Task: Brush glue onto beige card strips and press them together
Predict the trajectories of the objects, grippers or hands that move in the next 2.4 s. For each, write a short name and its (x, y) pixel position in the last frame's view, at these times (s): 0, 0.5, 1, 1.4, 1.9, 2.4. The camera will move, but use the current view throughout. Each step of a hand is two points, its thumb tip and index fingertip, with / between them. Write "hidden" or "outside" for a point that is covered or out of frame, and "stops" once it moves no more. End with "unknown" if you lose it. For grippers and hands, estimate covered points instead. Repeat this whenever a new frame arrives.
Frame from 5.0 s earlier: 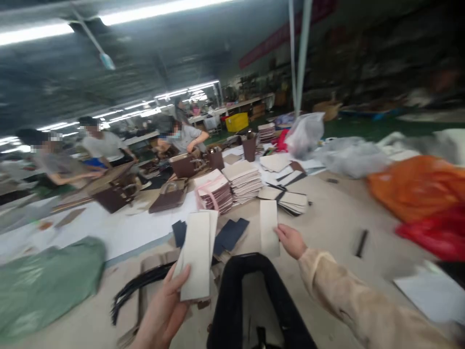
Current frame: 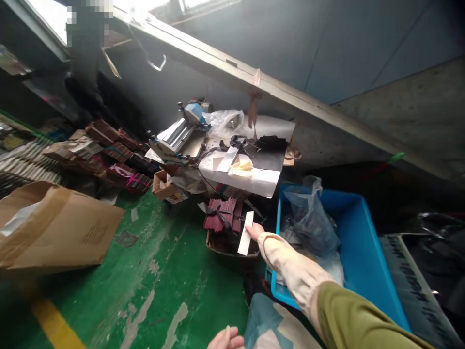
single beige card strip: (246, 234) (236, 213) hidden hidden hidden hidden
right hand: (244, 227)/(245, 232) (234, 205)/(235, 209) (234, 214)/(236, 211) stops

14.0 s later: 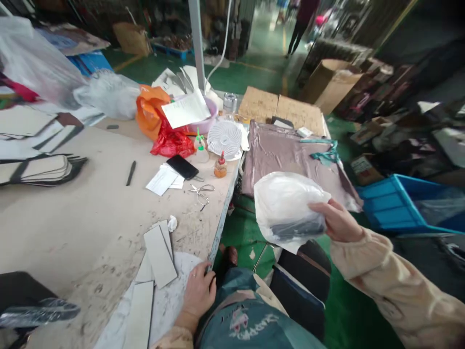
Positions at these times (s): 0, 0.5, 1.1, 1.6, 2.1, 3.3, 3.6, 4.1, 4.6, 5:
white plastic bag with dark contents: (289, 209) (324, 175) (224, 205) (197, 194) (193, 196) (190, 205) (194, 203) (197, 200) stops
left hand: (211, 279)/(214, 276) (210, 286)/(212, 284) (205, 210)/(198, 189) (193, 199)/(188, 189) (187, 202)/(188, 197) (190, 206)/(192, 197) (189, 204)/(193, 200) (189, 203)/(192, 203) (188, 203)/(189, 200) (180, 202)/(183, 204)
right hand: (307, 204)/(303, 193) (391, 126)/(366, 110) (235, 190)/(219, 178) (207, 188)/(201, 180) (203, 194)/(198, 193) (202, 196)/(188, 190) (201, 195)/(190, 197) (197, 185)/(201, 186) (203, 184)/(209, 188) (205, 188)/(194, 184)

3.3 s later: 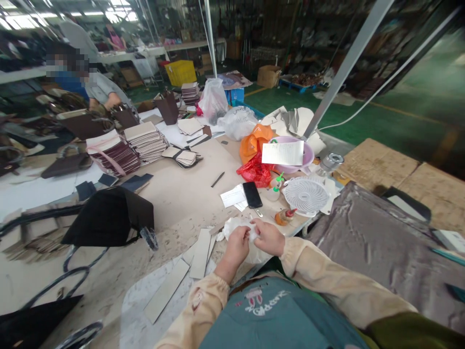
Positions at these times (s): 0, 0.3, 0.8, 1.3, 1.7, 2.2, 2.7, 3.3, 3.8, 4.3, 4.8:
white plastic bag with dark contents: (246, 238) (250, 239) (253, 239) (255, 238) (253, 238) (259, 238) (255, 248) (252, 253) (251, 240) (248, 245) (237, 250)
left hand: (245, 238)/(251, 232) (245, 236)/(249, 234) (246, 234)/(248, 236) (245, 235)/(247, 233) (240, 229)/(241, 233) (247, 243)/(246, 235) (243, 267)/(232, 244) (230, 279)/(226, 233) (229, 258)/(216, 221) (222, 256)/(210, 219) (217, 286)/(221, 291)
right hand: (259, 238)/(250, 225) (259, 237)/(249, 233) (260, 228)/(263, 229) (266, 233)/(269, 238) (265, 233)/(257, 223) (281, 246)/(278, 251) (299, 245)/(292, 252) (307, 259)/(291, 262) (314, 242)/(299, 245) (320, 243)/(300, 244) (263, 264)/(257, 247)

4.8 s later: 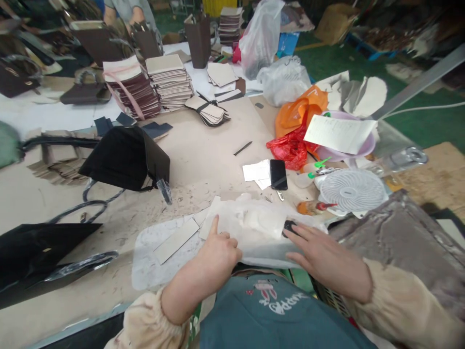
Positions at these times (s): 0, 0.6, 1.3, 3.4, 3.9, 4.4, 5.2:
white plastic bag with dark contents: (260, 230) (259, 222) (264, 224) (294, 204) (306, 200) (300, 202) (268, 209)
left hand: (233, 258)/(236, 264) (239, 255)/(239, 261) (235, 257)/(235, 264) (283, 246)/(286, 246) (277, 237)/(278, 230) (275, 229)/(268, 220) (274, 265)/(273, 250)
right hand: (290, 253)/(284, 232) (260, 228)/(263, 200) (269, 220)/(279, 206) (318, 222)/(313, 214) unknown

